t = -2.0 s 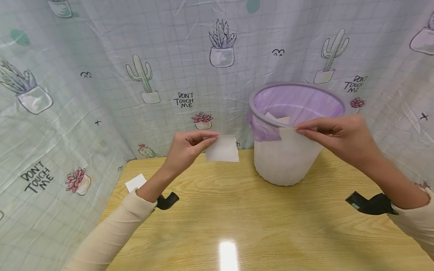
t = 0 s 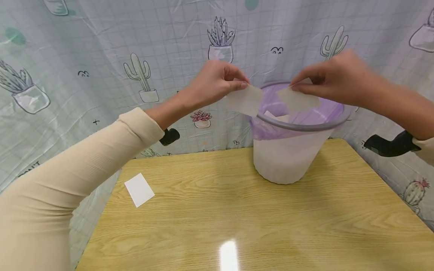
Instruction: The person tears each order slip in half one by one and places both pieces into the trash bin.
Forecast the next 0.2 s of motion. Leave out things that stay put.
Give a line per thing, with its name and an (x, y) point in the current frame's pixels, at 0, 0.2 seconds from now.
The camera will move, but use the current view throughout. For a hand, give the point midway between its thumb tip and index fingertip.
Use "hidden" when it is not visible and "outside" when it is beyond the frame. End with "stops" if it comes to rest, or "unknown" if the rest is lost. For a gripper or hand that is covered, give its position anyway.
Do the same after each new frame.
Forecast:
torn half of white order slip: (245, 100) (253, 90)
left hand: (247, 85) (254, 75)
right hand: (296, 91) (295, 82)

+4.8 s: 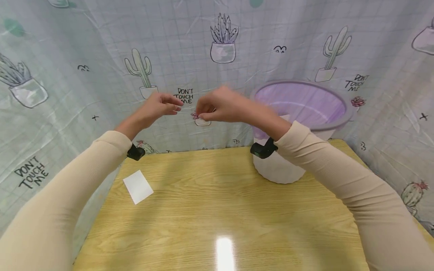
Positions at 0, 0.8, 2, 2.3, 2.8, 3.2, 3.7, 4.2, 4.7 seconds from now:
white order slip: (138, 187) (138, 187) (138, 187) (141, 186) (152, 181) (156, 181) (156, 183) (166, 181) (181, 180)
left hand: (178, 106) (166, 129) (129, 172) (129, 175) (140, 182) (147, 178) (149, 188) (155, 184) (170, 178)
right hand: (199, 117) (174, 153) (145, 193) (148, 192) (163, 188) (164, 182) (162, 186) (171, 187) (185, 177)

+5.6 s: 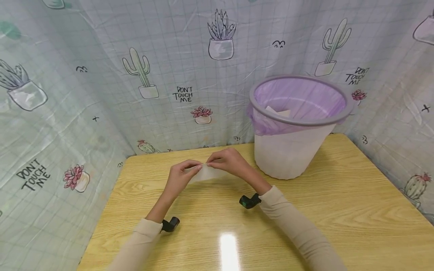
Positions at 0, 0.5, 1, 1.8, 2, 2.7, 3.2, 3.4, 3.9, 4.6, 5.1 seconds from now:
white order slip: (206, 173) (211, 173) (216, 171) (220, 170) (222, 173) (228, 177) (228, 177) (228, 175) (230, 170) (233, 169) (235, 169)
left hand: (200, 166) (206, 166) (210, 161) (213, 161) (210, 165) (208, 170) (205, 168) (206, 167) (210, 161) (215, 163) (216, 158)
right hand: (205, 165) (210, 165) (214, 160) (221, 159) (228, 162) (239, 167) (239, 165) (241, 164) (243, 161) (241, 160) (247, 158)

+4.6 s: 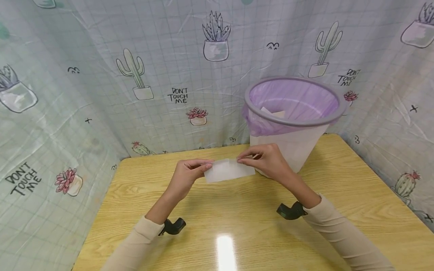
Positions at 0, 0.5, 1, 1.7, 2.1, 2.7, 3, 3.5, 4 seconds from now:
white order slip: (229, 170) (231, 169) (234, 162) (235, 156) (234, 146) (232, 142) (236, 136) (239, 125) (243, 110)
torn half of white order slip: hidden hidden hidden hidden (268, 146) (292, 145) (300, 142) (315, 128) (321, 114)
left hand: (211, 164) (212, 160) (215, 154) (220, 148) (221, 139) (221, 132) (226, 126) (232, 113) (236, 98)
right hand: (237, 161) (243, 159) (253, 155) (262, 149) (275, 143) (297, 136) (306, 133) (317, 116) (320, 103)

